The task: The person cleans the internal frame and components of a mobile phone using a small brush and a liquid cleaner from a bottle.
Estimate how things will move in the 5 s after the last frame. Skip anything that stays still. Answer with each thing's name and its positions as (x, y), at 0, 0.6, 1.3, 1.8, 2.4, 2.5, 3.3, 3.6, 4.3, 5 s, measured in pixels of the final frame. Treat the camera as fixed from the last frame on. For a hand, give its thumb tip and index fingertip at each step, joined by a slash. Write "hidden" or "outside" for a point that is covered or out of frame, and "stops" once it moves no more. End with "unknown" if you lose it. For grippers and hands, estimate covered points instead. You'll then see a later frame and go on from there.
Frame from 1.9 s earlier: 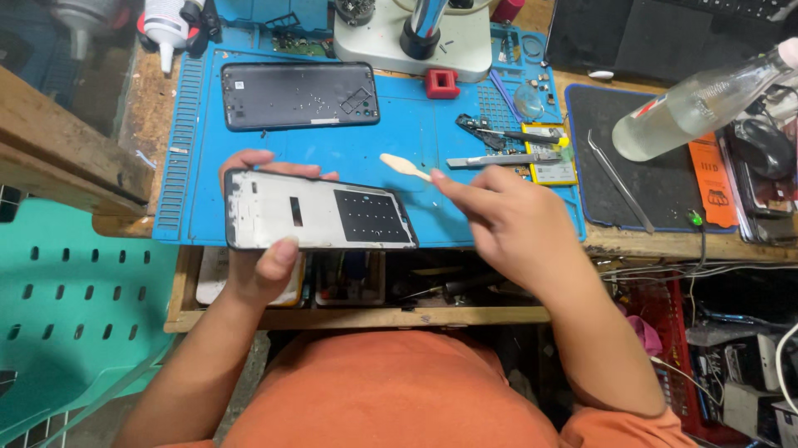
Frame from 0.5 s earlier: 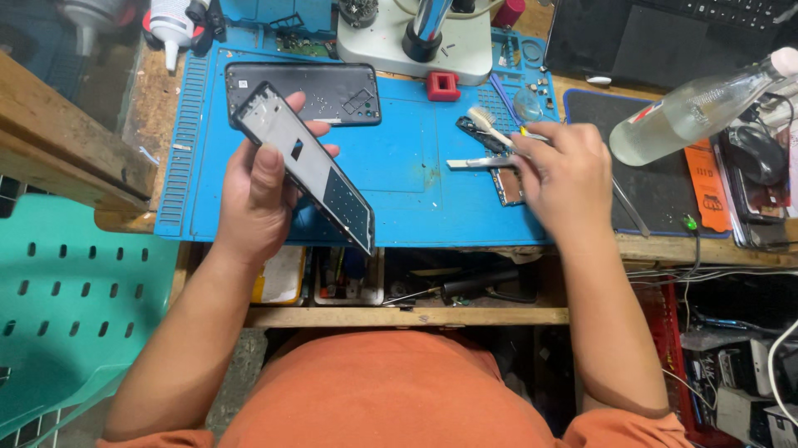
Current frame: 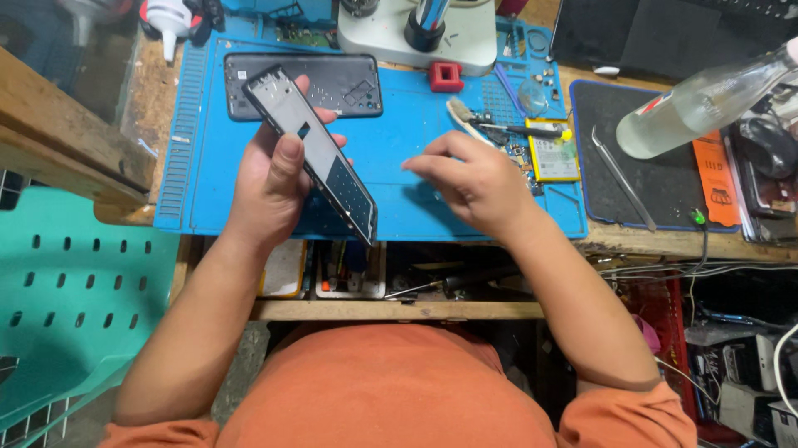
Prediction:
phone inner frame: (313, 152) (316, 144) (323, 137) (325, 136) stops
left hand: (287, 142)/(302, 83) (304, 142)/(303, 69) (342, 159)/(313, 67) (343, 163)/(313, 67) (347, 162)/(320, 69) (346, 163)/(322, 70) (352, 164)/(330, 73) (353, 165)/(330, 71) (350, 166)/(331, 75) (347, 160)/(327, 71)
right hand: (434, 185)/(413, 170) (406, 164)/(391, 129) (392, 199)/(377, 188) (390, 201)/(377, 191) (397, 202)/(376, 189) (397, 204)/(379, 196) (396, 198)/(377, 189) (397, 196)/(377, 185) (396, 195)/(376, 186) (391, 203)/(377, 191)

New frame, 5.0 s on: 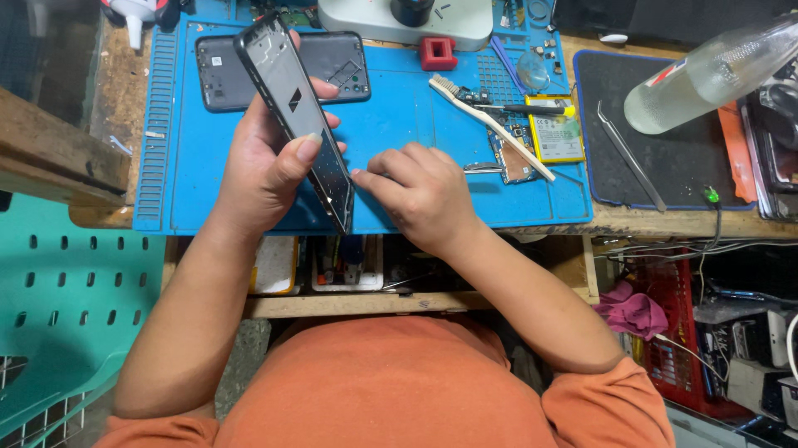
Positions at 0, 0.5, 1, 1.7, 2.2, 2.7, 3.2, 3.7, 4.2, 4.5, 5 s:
phone inner frame: (299, 121) (301, 119) (301, 119) (304, 121) (316, 147) (317, 155) (313, 177) (303, 187) (306, 187) (309, 178) (314, 178)
slim metal utility knife: (474, 171) (477, 175) (473, 179) (473, 182) (479, 179) (478, 183) (479, 189) stops
left hand: (315, 145)/(293, 47) (317, 145)/(295, 47) (321, 146)/(296, 46) (329, 150)/(298, 50) (357, 202)/(336, 114) (361, 220)/(317, 93) (356, 249)/(295, 110) (348, 254)/(277, 114) (349, 256)/(281, 117) (353, 246)/(286, 109) (363, 249)/(295, 112)
right hand: (372, 188)/(355, 176) (373, 193)/(359, 180) (374, 195)/(357, 179) (375, 197)/(358, 180) (384, 198)/(364, 186) (382, 205)/(364, 195) (383, 208)/(364, 200) (383, 212)/(364, 204) (383, 211)/(366, 203) (381, 197)/(365, 185) (377, 207)/(366, 194)

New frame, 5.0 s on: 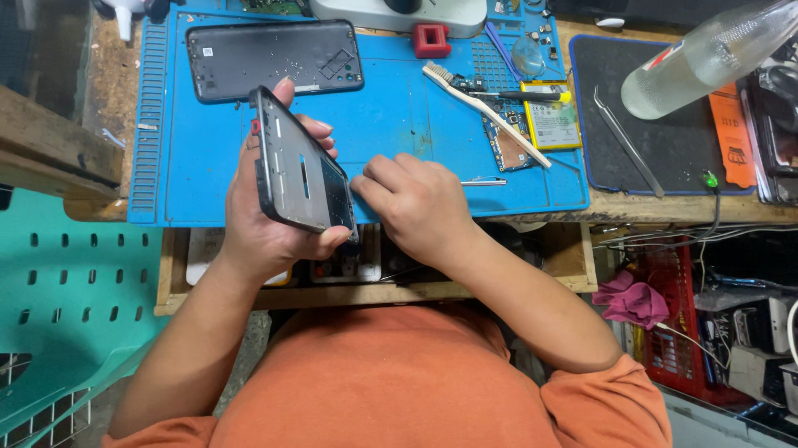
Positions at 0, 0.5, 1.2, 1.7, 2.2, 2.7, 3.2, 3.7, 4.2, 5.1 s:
phone inner frame: (304, 171) (305, 170) (277, 108) (279, 106) (292, 101) (300, 104) (299, 107) (299, 110) (303, 113) (251, 144)
slim metal utility knife: (473, 183) (475, 190) (459, 147) (450, 145) (452, 145) (460, 163) (465, 170) (464, 177) (464, 172) (657, 136)
left hand: (355, 242)/(283, 104) (354, 245)/(288, 105) (280, 114)/(265, 38) (289, 119)/(269, 35) (314, 117)/(284, 35) (322, 131)/(291, 36) (322, 136)/(291, 32) (322, 145)/(290, 35) (333, 160)/(291, 39) (271, 188)/(232, 61)
right hand: (371, 199)/(359, 186) (379, 196)/(361, 184) (351, 151)/(335, 136) (348, 160)/(329, 143) (354, 147)/(328, 129) (361, 174)/(338, 155) (362, 186)/(347, 176) (357, 184)/(353, 180) (365, 193)/(353, 183) (626, 136)/(658, 129)

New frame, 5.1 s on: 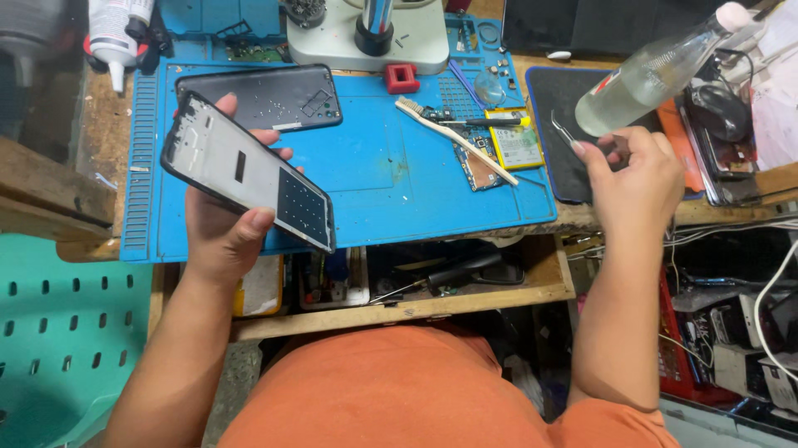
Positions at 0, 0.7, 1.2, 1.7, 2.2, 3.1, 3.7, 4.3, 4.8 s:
phone inner frame: (249, 177) (275, 185) (268, 175) (283, 181) (301, 212) (299, 229) (287, 228) (301, 239) (308, 272)
cream toothbrush: (459, 139) (456, 134) (357, 184) (400, 197) (401, 223) (397, 221) (407, 243) (356, 206) (422, 181)
left hand: (270, 213)/(230, 107) (300, 228)/(255, 131) (287, 202)/(245, 117) (313, 225)/(264, 128) (353, 257)/(276, 157) (353, 268)/(265, 182) (338, 268)/(251, 183) (272, 263)/(294, 151) (258, 274)/(326, 183)
right hand: (583, 152)/(609, 145) (464, 151)/(463, 131) (412, 216)/(363, 185) (439, 227)/(400, 200) (440, 258)/(393, 216) (425, 259)/(395, 212) (438, 277)/(402, 236) (409, 239)/(354, 201) (482, 212)/(438, 181)

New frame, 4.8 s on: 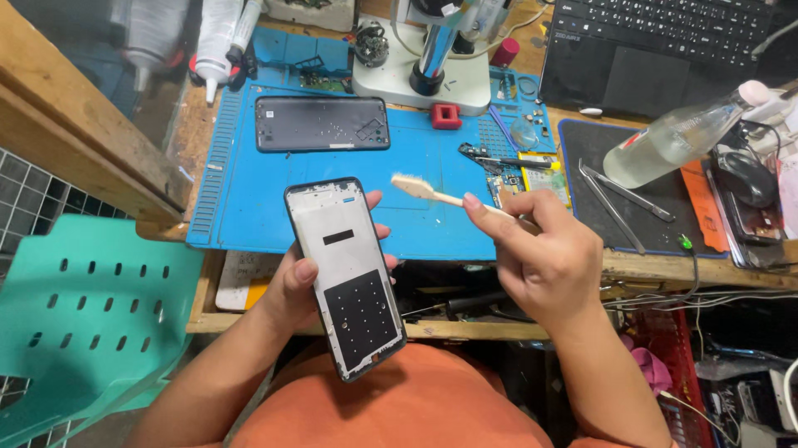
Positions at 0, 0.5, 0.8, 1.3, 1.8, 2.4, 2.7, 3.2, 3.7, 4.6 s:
phone inner frame: (345, 275) (361, 294) (365, 294) (368, 295) (369, 303) (385, 311) (386, 306) (386, 309) (385, 308) (365, 305)
cream toothbrush: (461, 203) (452, 185) (424, 219) (436, 226) (462, 233) (397, 286) (397, 292) (394, 287) (392, 284) (446, 235)
left hand: (307, 268)/(369, 198) (325, 283)/(381, 217) (336, 287)/(384, 225) (346, 296)/(384, 233) (340, 303)/(392, 231) (381, 336)/(395, 248) (386, 335)/(387, 245) (387, 335)/(389, 241) (389, 330)/(392, 252) (327, 285)/(389, 234)
right hand: (510, 240)/(474, 206) (481, 213)/(458, 179) (449, 232)/(430, 207) (474, 244)/(442, 211) (450, 246)/(447, 211) (406, 255)/(392, 222) (398, 251)/(392, 226) (401, 250)/(392, 224) (401, 249)/(390, 222) (464, 245)/(450, 220)

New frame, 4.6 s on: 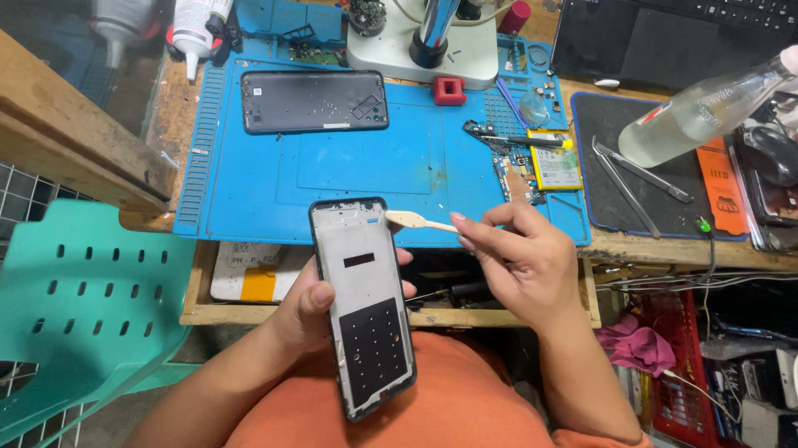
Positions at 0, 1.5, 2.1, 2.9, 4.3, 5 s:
phone inner frame: (363, 304) (360, 330) (374, 346) (351, 300) (366, 295) (346, 195)
cream toothbrush: (449, 228) (422, 243) (401, 279) (491, 196) (379, 253) (397, 270)
left hand: (320, 287)/(389, 226) (329, 286)/(431, 279) (357, 281)/(450, 313) (330, 224)/(442, 279) (360, 226)/(429, 248) (290, 157)/(386, 135)
right hand: (468, 239)/(453, 212) (460, 234)/(442, 229) (439, 240)/(417, 249) (526, 194)/(505, 186) (419, 241)/(387, 243) (446, 277)/(410, 267)

